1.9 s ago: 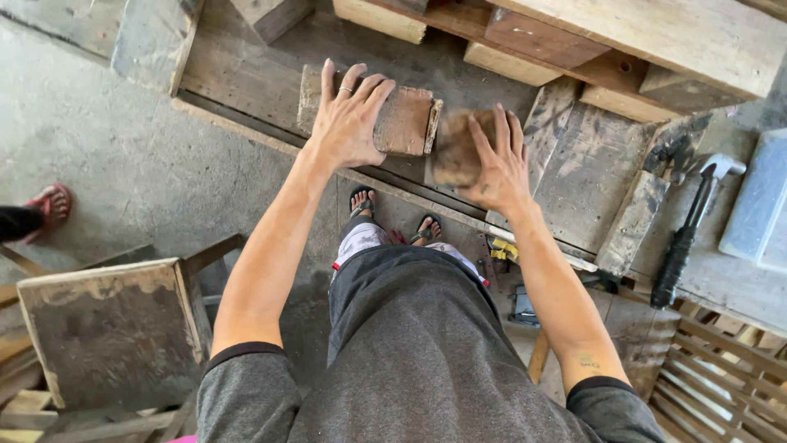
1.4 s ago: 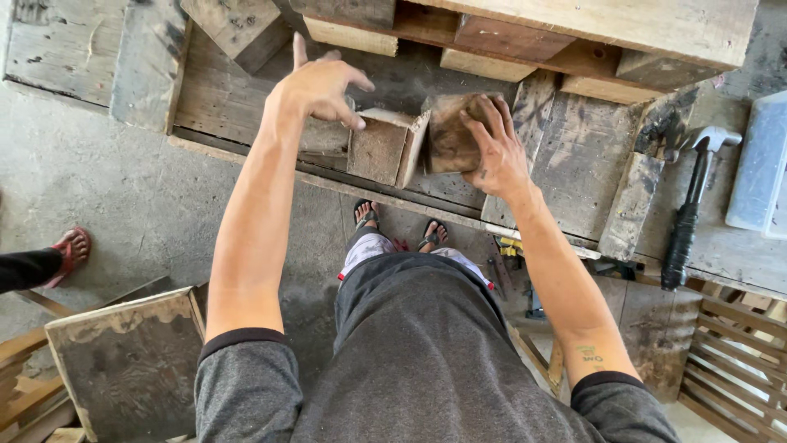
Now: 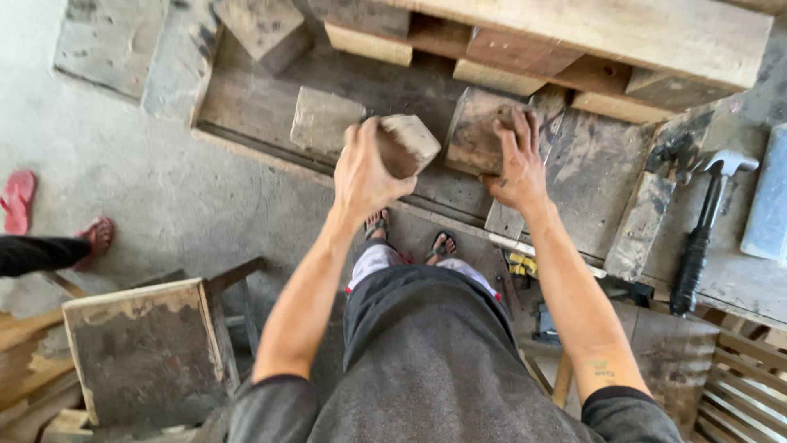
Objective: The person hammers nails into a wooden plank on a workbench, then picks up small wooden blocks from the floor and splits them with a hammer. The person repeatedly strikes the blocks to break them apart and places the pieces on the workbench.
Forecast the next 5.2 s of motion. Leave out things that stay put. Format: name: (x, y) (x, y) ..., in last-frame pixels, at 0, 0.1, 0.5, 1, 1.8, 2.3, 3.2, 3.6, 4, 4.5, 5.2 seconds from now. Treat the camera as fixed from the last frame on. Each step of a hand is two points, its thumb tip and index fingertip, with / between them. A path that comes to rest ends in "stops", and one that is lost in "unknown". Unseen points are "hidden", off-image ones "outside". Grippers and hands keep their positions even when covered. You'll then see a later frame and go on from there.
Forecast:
wooden block with splintered slat: (406, 145) (396, 123) (422, 123) (419, 118) (429, 113) stops
grey wooden block: (325, 121) (325, 121) (325, 121) (325, 121) (325, 121) (325, 121) (370, 94) (362, 98) (374, 106) (359, 108) (359, 130)
left hand: (409, 178)/(371, 116) (417, 166)/(358, 119) (413, 149)/(381, 123) (403, 147)/(375, 128) (420, 159)/(381, 122) (326, 167)/(320, 86) (364, 100)/(338, 69) (357, 89)/(329, 54) (394, 150)/(350, 62) (393, 133)/(328, 79) (370, 170)/(322, 113)

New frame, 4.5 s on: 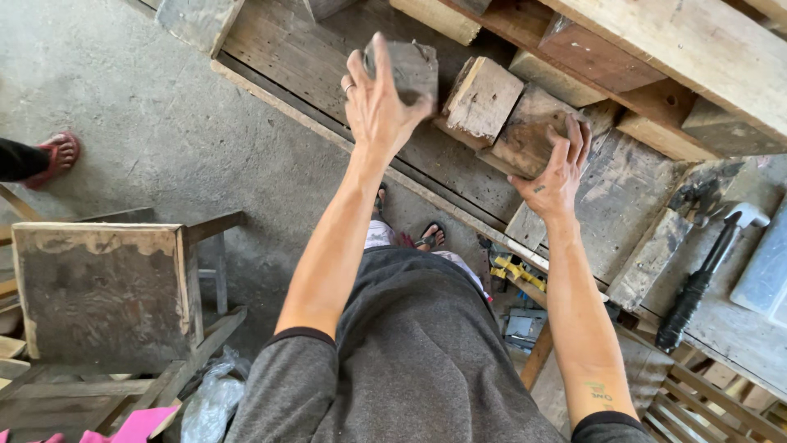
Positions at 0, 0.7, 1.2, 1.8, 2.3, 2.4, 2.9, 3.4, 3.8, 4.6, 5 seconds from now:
wooden block with splintered slat: (481, 102) (481, 102) (481, 102) (481, 102) (481, 102) (481, 102) (476, 154) (384, 216) (356, 305) (326, 282) (309, 209)
grey wooden block: (407, 76) (400, 101) (446, 159) (411, 129) (385, 107) (385, 107) (385, 107) (385, 107) (385, 107) (385, 107) hidden
claw hammer with black grip: (706, 273) (706, 273) (706, 273) (706, 273) (706, 273) (706, 273) (714, 238) (682, 326) (429, 302) (347, 244) (351, 209)
left hand: (429, 112)/(373, 36) (393, 146)/(360, 73) (442, 191)/(402, 137) (402, 167)/(364, 98) (469, 132)/(437, 61) (468, 126)/(430, 48) (453, 194)/(433, 154) (383, 258)/(340, 202) (383, 328)/(310, 318) (309, 281)/(309, 276) (306, 207)/(294, 207)
right hand: (509, 178)/(549, 133) (508, 176)/(547, 132) (506, 173)/(544, 133) (495, 177)/(534, 122) (617, 223)/(656, 208) (639, 240)/(684, 234) (669, 247)/(703, 252) (660, 295)/(682, 297) (445, 286)/(442, 262) (355, 231)/(357, 233) (364, 203)/(365, 195)

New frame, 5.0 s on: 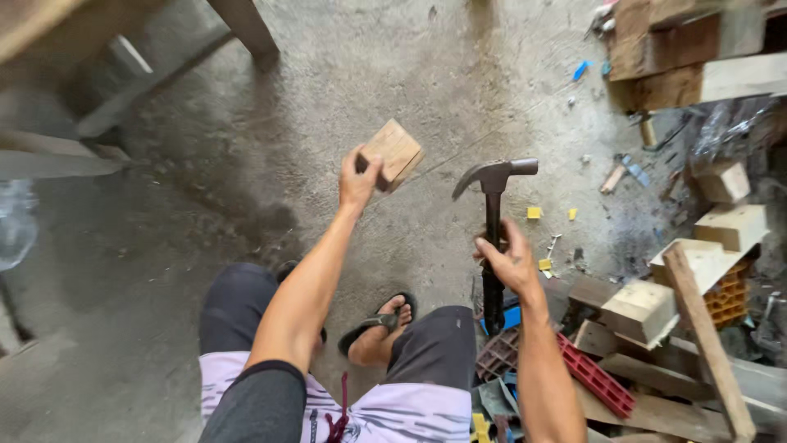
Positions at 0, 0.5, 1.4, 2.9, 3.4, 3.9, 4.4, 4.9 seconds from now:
wooden block with splintered slat: (391, 154) (404, 122) (409, 160) (412, 178) (417, 179) (417, 183) stops
claw hammer with black grip: (493, 234) (449, 228) (433, 254) (442, 216) (485, 238) (439, 222) (479, 230) (444, 226)
left hand: (388, 146)/(366, 126) (397, 160)/(393, 81) (390, 190)/(401, 124) (387, 182)/(428, 146) (390, 182)/(430, 147) (397, 182)/(436, 149) (391, 187)/(431, 152) (392, 190)/(427, 154)
right hand: (470, 229)/(479, 220) (446, 216)/(444, 212) (433, 250)/(431, 250) (444, 202)/(447, 203) (475, 240)/(474, 231) (440, 212)/(447, 214) (477, 238)/(471, 233) (440, 213)/(444, 217)

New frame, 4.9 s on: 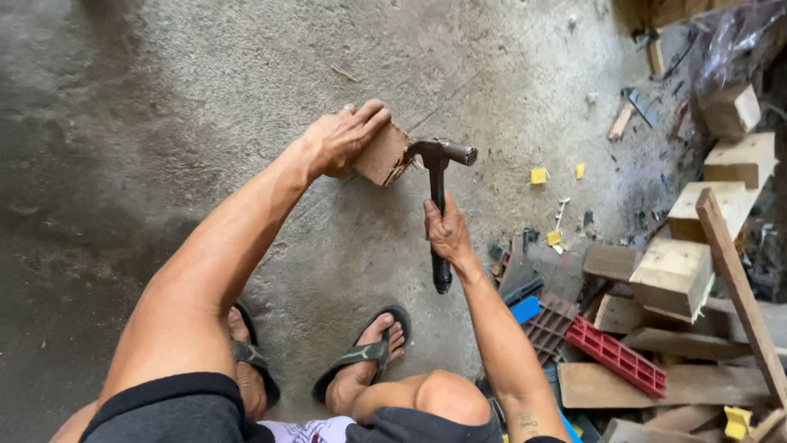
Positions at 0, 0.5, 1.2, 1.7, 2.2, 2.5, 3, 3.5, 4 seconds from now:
wooden block with splintered slat: (382, 154) (381, 161) (378, 166) (372, 144) (369, 138) (364, 135) (372, 149) (368, 136) (364, 142)
claw hammer with black grip: (439, 207) (440, 203) (415, 226) (466, 222) (459, 207) (419, 190) (444, 218) (512, 211) (417, 195)
left hand: (347, 164)/(390, 106) (347, 177)/(381, 117) (349, 189)/(373, 123) (353, 177)/(369, 119) (353, 164)/(364, 99) (350, 155)/(368, 106) (347, 157)/(374, 123) (349, 162)/(366, 96) (348, 148)/(370, 95)
right hand: (420, 187)/(425, 193) (424, 188)/(434, 194) (407, 229)/(396, 235) (414, 238)/(428, 241) (415, 222)/(430, 226) (411, 205)/(425, 205) (425, 253)/(437, 251) (436, 205)/(455, 201) (412, 229)/(423, 227)

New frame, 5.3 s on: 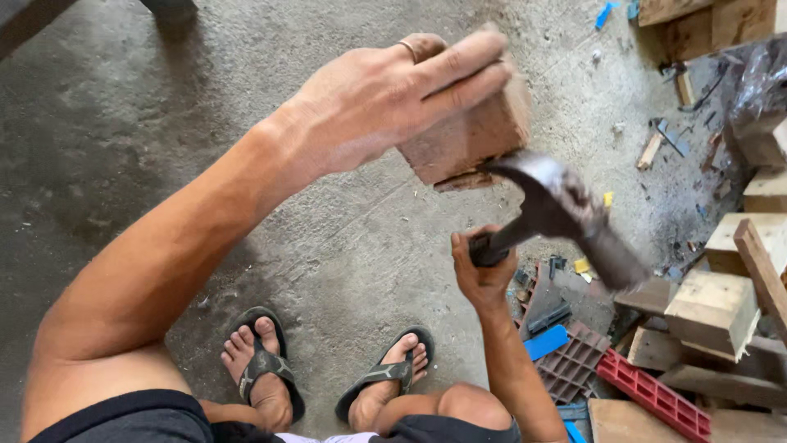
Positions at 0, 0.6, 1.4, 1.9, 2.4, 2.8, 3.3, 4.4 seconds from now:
wooden block with splintered slat: (470, 126) (430, 106) (715, 150) (439, 143) (431, 156) (428, 156) stops
claw hammer with black grip: (523, 228) (511, 212) (621, 288) (470, 228) (459, 235) (440, 247) (454, 238) (440, 231)
left hand: (375, 117)/(459, 75) (283, 65)/(313, 14) (304, 46)/outside (335, 62)/(351, 26) (364, 65)/(362, 30) (437, 134)/(383, 129) (421, 130)/(368, 136) (404, 103)/(422, 115)
right hand: (446, 227)/(458, 235) (442, 237)/(461, 237) (491, 223)/(520, 226) (433, 245)/(445, 248) (427, 250)/(431, 259) (392, 259)/(410, 266) (423, 272)/(438, 269) (403, 262)/(420, 251)

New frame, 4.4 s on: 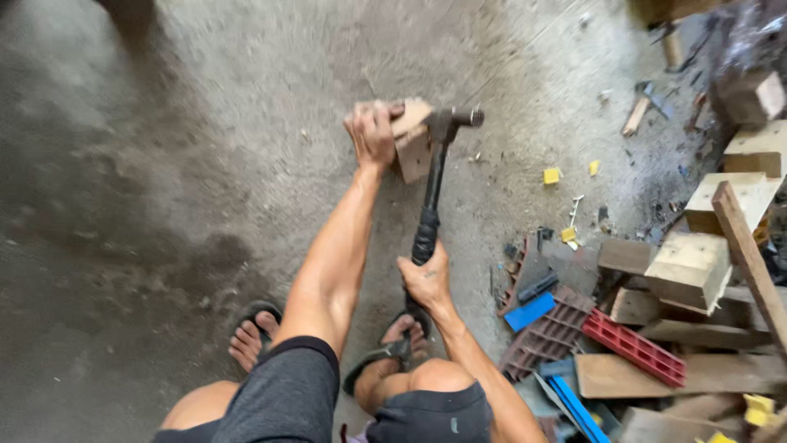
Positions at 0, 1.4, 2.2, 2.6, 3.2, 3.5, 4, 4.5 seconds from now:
wooden block with splintered slat: (411, 137) (386, 140) (386, 140) (386, 140) (394, 142) (402, 146) (401, 148) (413, 152)
claw hammer with black grip: (430, 215) (409, 182) (400, 191) (390, 188) (427, 198) (451, 212) (450, 219) (440, 209)
left hand: (387, 88)/(406, 97) (439, 190)/(423, 190) (410, 200)/(406, 193) (400, 193)/(392, 182) (396, 126)/(366, 100) (457, 93)/(363, 89) (427, 147)/(373, 85) (432, 145)/(382, 85)
right hand: (396, 248)/(412, 236) (382, 247)/(394, 218) (356, 236)/(364, 228) (333, 216)/(342, 208) (385, 232)/(386, 215) (425, 243)/(416, 226) (395, 260)/(413, 254) (401, 258)/(409, 251)

